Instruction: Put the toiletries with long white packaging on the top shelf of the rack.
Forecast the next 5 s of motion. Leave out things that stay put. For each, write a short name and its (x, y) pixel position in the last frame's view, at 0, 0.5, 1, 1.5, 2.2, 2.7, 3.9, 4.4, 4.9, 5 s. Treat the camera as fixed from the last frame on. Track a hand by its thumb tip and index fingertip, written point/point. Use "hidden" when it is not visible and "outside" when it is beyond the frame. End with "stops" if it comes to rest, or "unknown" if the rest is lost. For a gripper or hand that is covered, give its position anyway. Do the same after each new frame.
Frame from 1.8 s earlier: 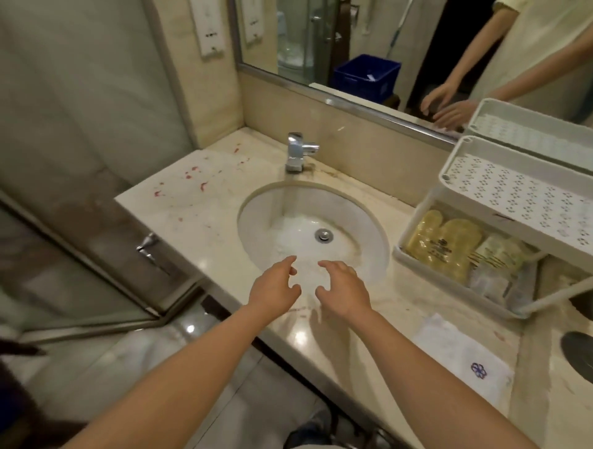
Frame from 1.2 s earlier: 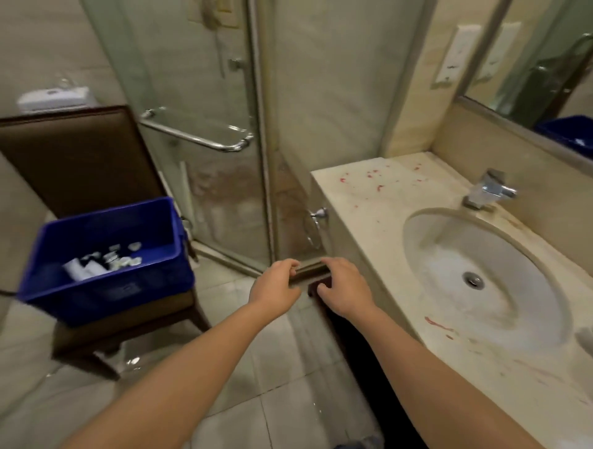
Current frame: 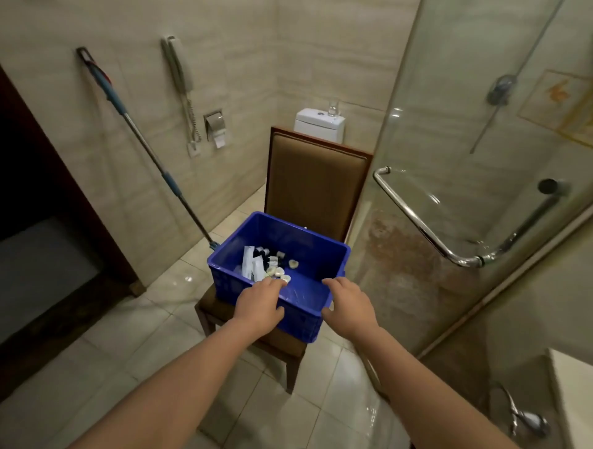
long white toiletry packet: (247, 262) (247, 262) (247, 262) (247, 262) (248, 261) (249, 264) (313, 232) (344, 258) (388, 345) (404, 378)
long white toiletry packet: (258, 269) (258, 269) (258, 269) (258, 269) (259, 273) (269, 271) (331, 238) (374, 288) (407, 413) outside
left hand: (284, 303)/(286, 278) (275, 282)/(277, 261) (255, 257)/(256, 244) (246, 265)/(247, 256) (250, 270)/(244, 264) (248, 269)/(247, 267) (318, 230)/(315, 233) (346, 260)/(351, 259) (393, 349)/(399, 355) (409, 383)/(413, 391)
right hand: (322, 304)/(323, 276) (313, 281)/(313, 257) (292, 258)/(294, 244) (268, 271)/(275, 264) (254, 282)/(267, 280) (270, 276)/(271, 277) (326, 245)/(326, 243) (376, 284)/(376, 287) (417, 407)/(418, 405) outside

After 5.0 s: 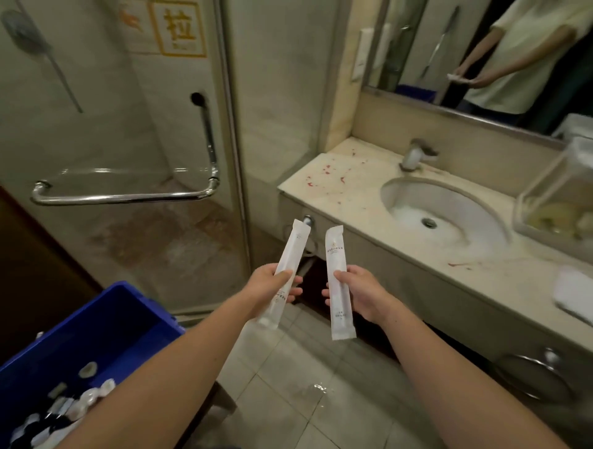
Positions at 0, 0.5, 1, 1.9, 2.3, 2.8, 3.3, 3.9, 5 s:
long white toiletry packet: (285, 273) (402, 262) (486, 223) outside outside outside outside outside outside
long white toiletry packet: (339, 282) (464, 296) (539, 267) outside outside outside outside hidden hidden
left hand: (291, 270)/(294, 271) (409, 258)/(406, 260) (486, 220)/(484, 227) outside outside outside outside outside (550, 147)/(548, 137)
right hand: (333, 274)/(331, 273) (459, 287)/(451, 282) (536, 261)/(526, 258) outside outside outside outside outside (571, 150)/(566, 139)

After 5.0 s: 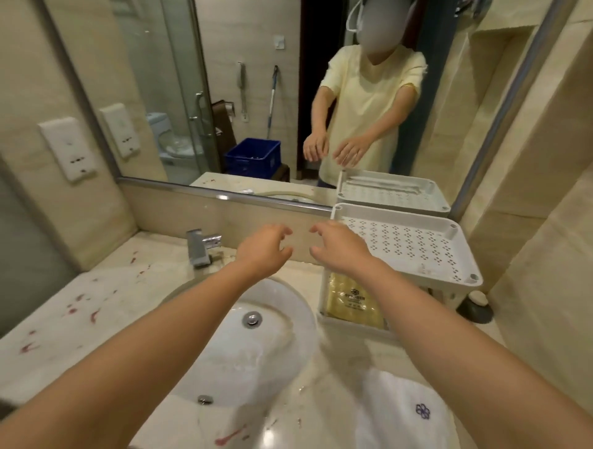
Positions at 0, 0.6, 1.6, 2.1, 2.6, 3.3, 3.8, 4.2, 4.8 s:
left hand: (292, 244)/(291, 228) (50, 367)/(46, 337) unknown
right hand: (312, 244)/(310, 226) (89, 348)/(87, 314) unknown

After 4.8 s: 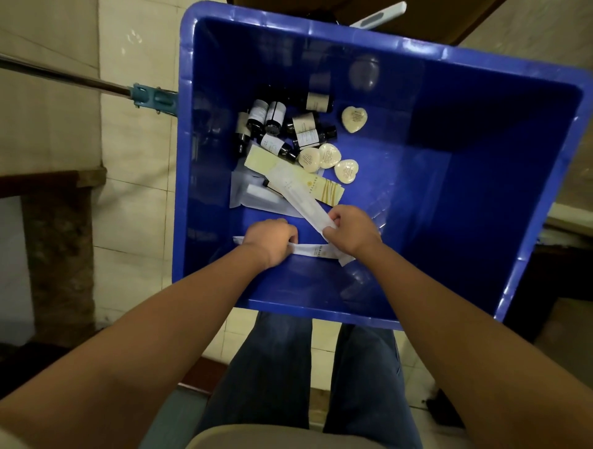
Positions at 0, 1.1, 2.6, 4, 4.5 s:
long white toiletry packet: (295, 248) (403, 273) outside outside outside
long white toiletry packet: (310, 209) (524, 271) outside outside outside
left hand: (292, 241)/(294, 242) (406, 266)/(391, 264) outside outside outside
right hand: (326, 228)/(327, 224) (487, 306)/(504, 275) outside outside outside

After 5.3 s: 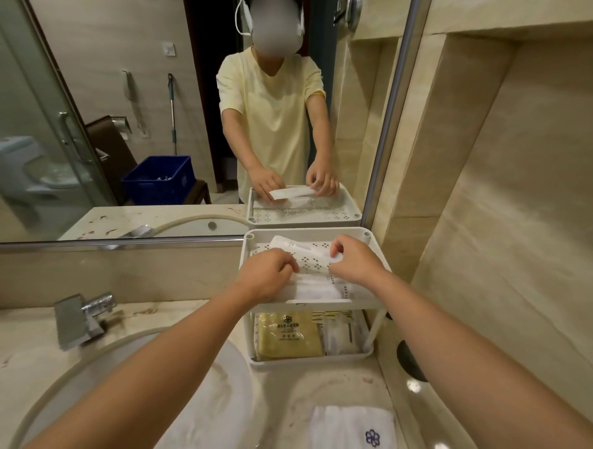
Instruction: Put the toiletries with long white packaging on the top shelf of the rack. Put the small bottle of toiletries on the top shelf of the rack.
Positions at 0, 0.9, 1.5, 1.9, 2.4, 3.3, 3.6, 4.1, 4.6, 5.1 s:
long white toiletry packet: (304, 280) (305, 298) (305, 298) (305, 298) hidden hidden hidden hidden hidden hidden
long white toiletry packet: (317, 254) (301, 283) (316, 279) (316, 279) hidden hidden hidden hidden hidden hidden
left hand: (285, 264)/(297, 272) (284, 271)/(287, 264) (191, 295)/(189, 274) (44, 434)/(44, 398) outside unknown
right hand: (334, 268)/(332, 257) (320, 281)/(309, 278) (224, 291)/(214, 268) (98, 410)/(86, 372) outside unknown

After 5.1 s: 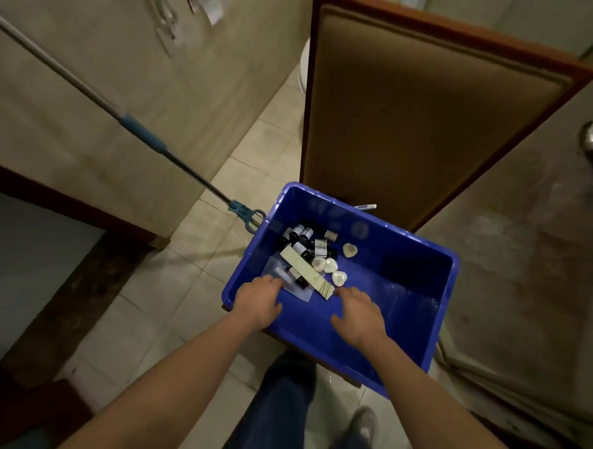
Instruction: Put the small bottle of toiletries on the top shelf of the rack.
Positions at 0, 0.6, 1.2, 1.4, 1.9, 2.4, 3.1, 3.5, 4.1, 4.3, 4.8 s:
long pale yellow packet: (307, 271) (307, 271) (300, 264) (300, 265) (302, 274) (293, 288) (291, 291) (299, 296) (369, 285) (402, 295) (517, 409)
long pale yellow packet: hidden hidden hidden hidden hidden (302, 265) (305, 271) (311, 271) (393, 277) (434, 284) outside
left hand: (282, 299)/(283, 280) (286, 283)/(290, 265) (288, 277)/(291, 263) (287, 275)/(291, 262) (293, 275)/(302, 257) (293, 281)/(296, 280) (290, 283)/(291, 286) (296, 287)/(302, 286) (362, 279)/(373, 276) (399, 283)/(409, 287) (514, 380)/(532, 390)
right hand: (335, 313)/(337, 291) (322, 291)/(326, 278) (315, 286)/(320, 272) (317, 289)/(322, 275) (311, 290)/(312, 287) (318, 280)/(321, 272) (325, 292)/(326, 285) (330, 286)/(330, 294) (411, 270)/(415, 272) (455, 289)/(449, 281) outside

